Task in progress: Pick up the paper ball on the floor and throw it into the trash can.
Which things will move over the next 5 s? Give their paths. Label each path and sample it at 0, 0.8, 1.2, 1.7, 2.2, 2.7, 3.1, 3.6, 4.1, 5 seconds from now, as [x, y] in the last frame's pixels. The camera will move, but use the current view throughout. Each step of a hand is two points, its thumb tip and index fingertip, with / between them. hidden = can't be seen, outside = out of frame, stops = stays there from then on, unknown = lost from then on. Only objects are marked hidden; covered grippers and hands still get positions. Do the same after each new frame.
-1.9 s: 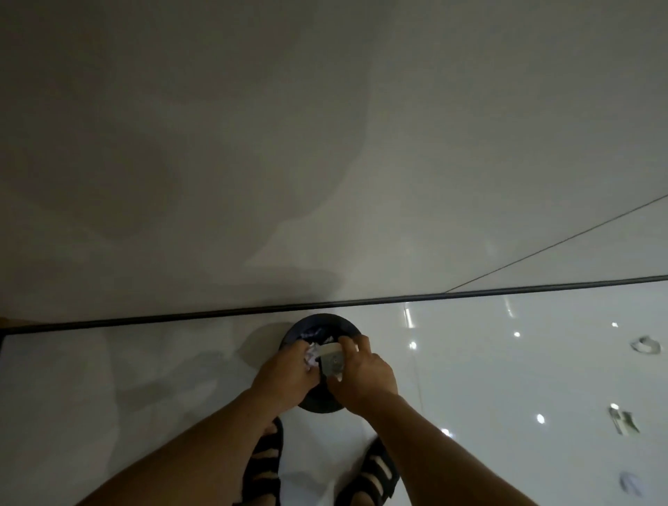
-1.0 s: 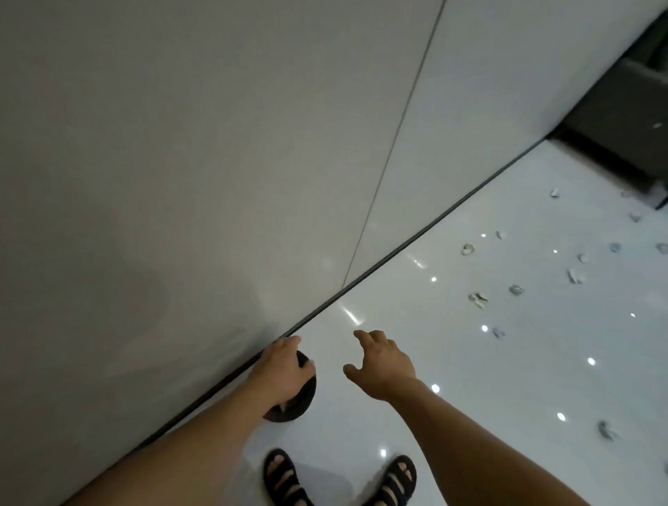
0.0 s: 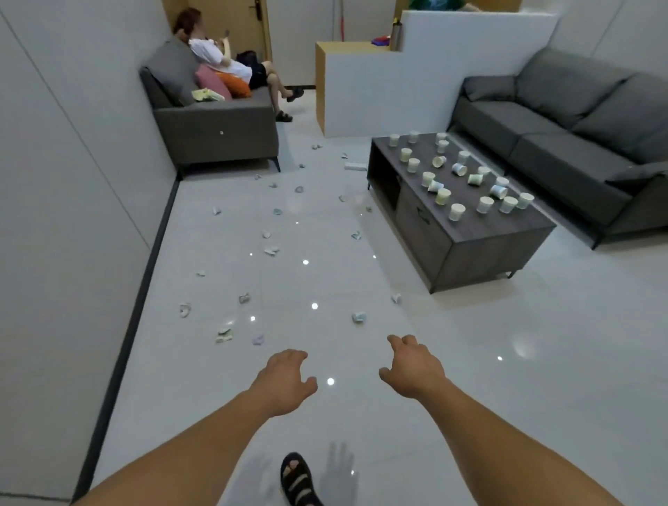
small white and blue paper ball: [397, 298] [397, 298] [397, 298] [397, 298] [397, 298] [383, 288] [360, 279] [343, 322] [343, 304] [327, 271]
crushed blue and white paper cup: [358, 317] [358, 317] [358, 317] [358, 317] [358, 317] [358, 317] [359, 319] [360, 321] [360, 299] [321, 245]
left hand: [315, 375]/[302, 350] [387, 238]/[375, 230] [383, 222]/[370, 219] [377, 252]/[368, 253] [384, 295]/[376, 296] [378, 285]/[371, 288] [364, 277]/[359, 278] [347, 319]/[338, 320] [347, 301]/[338, 303] [333, 264]/[314, 272]
right hand: [381, 366]/[390, 335] [423, 243]/[425, 227] [413, 221]/[412, 210] [401, 249]/[398, 244] [397, 295]/[395, 289] [384, 291]/[379, 287] [365, 282]/[359, 276] [366, 320]/[352, 315] [362, 297]/[353, 295] [330, 240]/[312, 243]

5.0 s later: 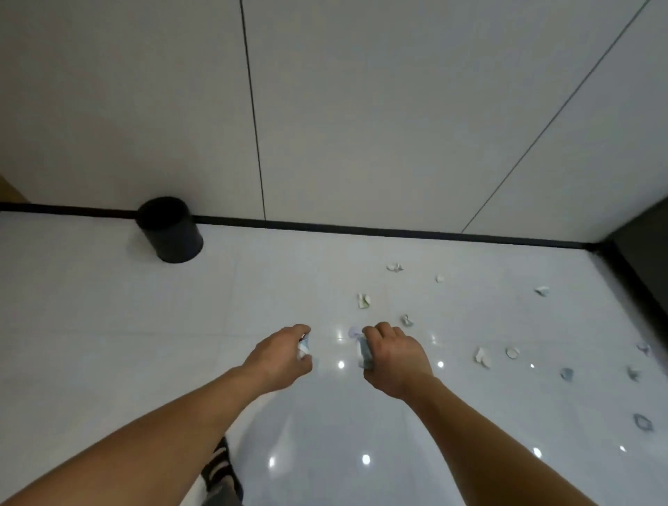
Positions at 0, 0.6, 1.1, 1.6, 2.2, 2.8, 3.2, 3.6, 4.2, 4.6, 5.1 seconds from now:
small white and blue paper ball: [303, 345] [75, 254] [16, 187] [33, 128] [107, 164] hidden hidden hidden hidden hidden hidden
crushed blue and white paper cup: [364, 352] [131, 244] [70, 180] [86, 134] [131, 171] hidden hidden hidden hidden hidden hidden
left hand: [310, 355]/[309, 328] [82, 261]/[78, 233] [24, 192]/[20, 179] [38, 134]/[40, 129] [107, 164]/[114, 164] [132, 187]/[139, 183] [121, 141]/[132, 137] [135, 119]/[154, 117] [221, 170]/[248, 166] [291, 194]/[313, 191] [369, 198]/[382, 197]
right hand: [366, 363]/[363, 333] [128, 256]/[129, 228] [67, 188]/[68, 166] [80, 138]/[86, 125] [121, 172]/[134, 163] [143, 193]/[160, 186] [136, 158]/[160, 154] [149, 145]/[178, 144] [232, 233]/[264, 239] [300, 246]/[330, 251] [382, 246]/[407, 251]

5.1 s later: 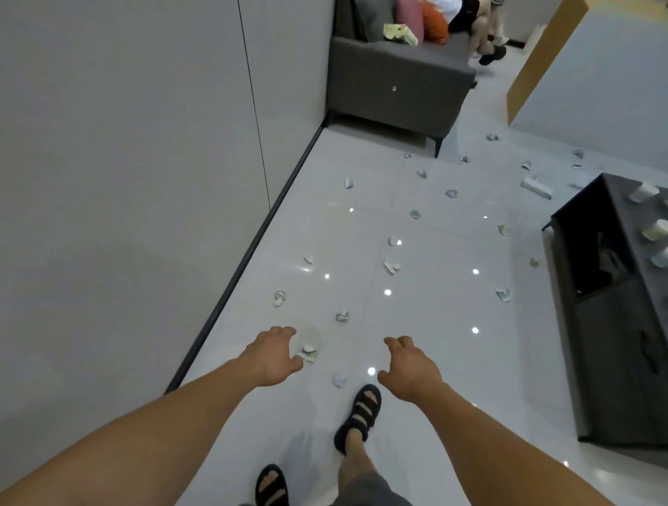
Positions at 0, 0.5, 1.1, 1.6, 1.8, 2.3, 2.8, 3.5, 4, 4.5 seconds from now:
crumpled lavender paper ball: [339, 380] [339, 380] [339, 380] [320, 345] [303, 352] [285, 364] [247, 343] outside outside outside
crushed green and white paper cup: [308, 353] [308, 353] [308, 353] [308, 353] [308, 353] [304, 360] [272, 329] [113, 465] outside outside
left hand: [302, 356]/[293, 326] [323, 331]/[312, 319] [323, 372]/[318, 365] [320, 342]/[319, 340] [301, 350]/[301, 351] [282, 365]/[283, 364] [245, 342]/[245, 339] outside outside outside
right hand: [380, 369]/[387, 336] [356, 337]/[357, 319] [337, 381]/[342, 371] [318, 352]/[318, 341] [315, 354]/[316, 339] [310, 358]/[306, 351] [275, 330]/[273, 320] [119, 467]/[92, 443] outside outside

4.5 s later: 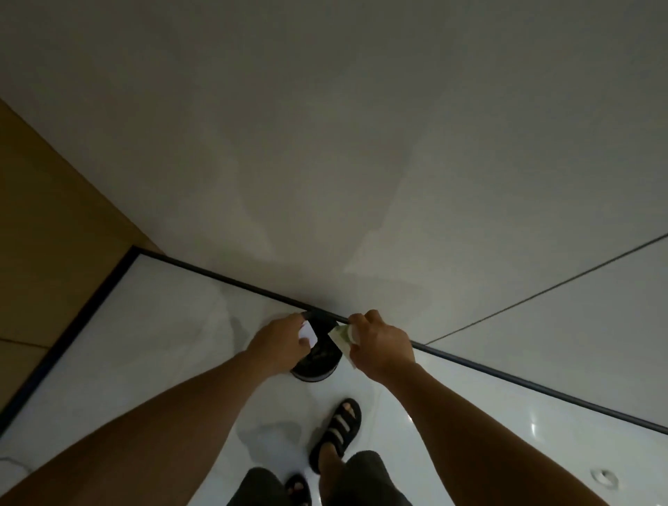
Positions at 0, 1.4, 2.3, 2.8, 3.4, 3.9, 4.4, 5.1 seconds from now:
left hand: [307, 337]/[301, 318] [350, 347]/[358, 315] outside outside outside outside outside outside
right hand: [352, 341]/[352, 314] [364, 368]/[398, 354] outside outside outside outside outside outside

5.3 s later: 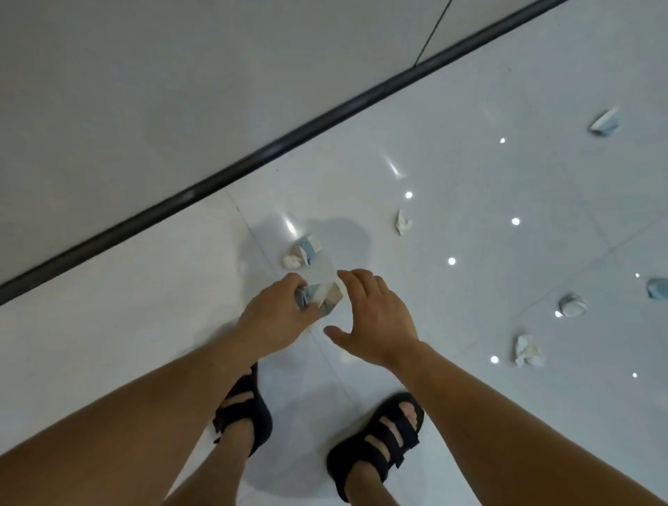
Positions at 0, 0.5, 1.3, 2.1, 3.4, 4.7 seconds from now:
crumpled blue and white paper ball: [317, 297] [256, 275] [114, 295] hidden hidden hidden
crushed blue cup with white paper wad: [302, 252] [294, 259] [242, 276] hidden hidden hidden
left hand: [324, 301]/[308, 288] [253, 278]/[243, 266] [54, 316]/[42, 263] unknown
right hand: [323, 328]/[339, 271] [291, 272]/[286, 242] [228, 297]/[216, 246] unknown

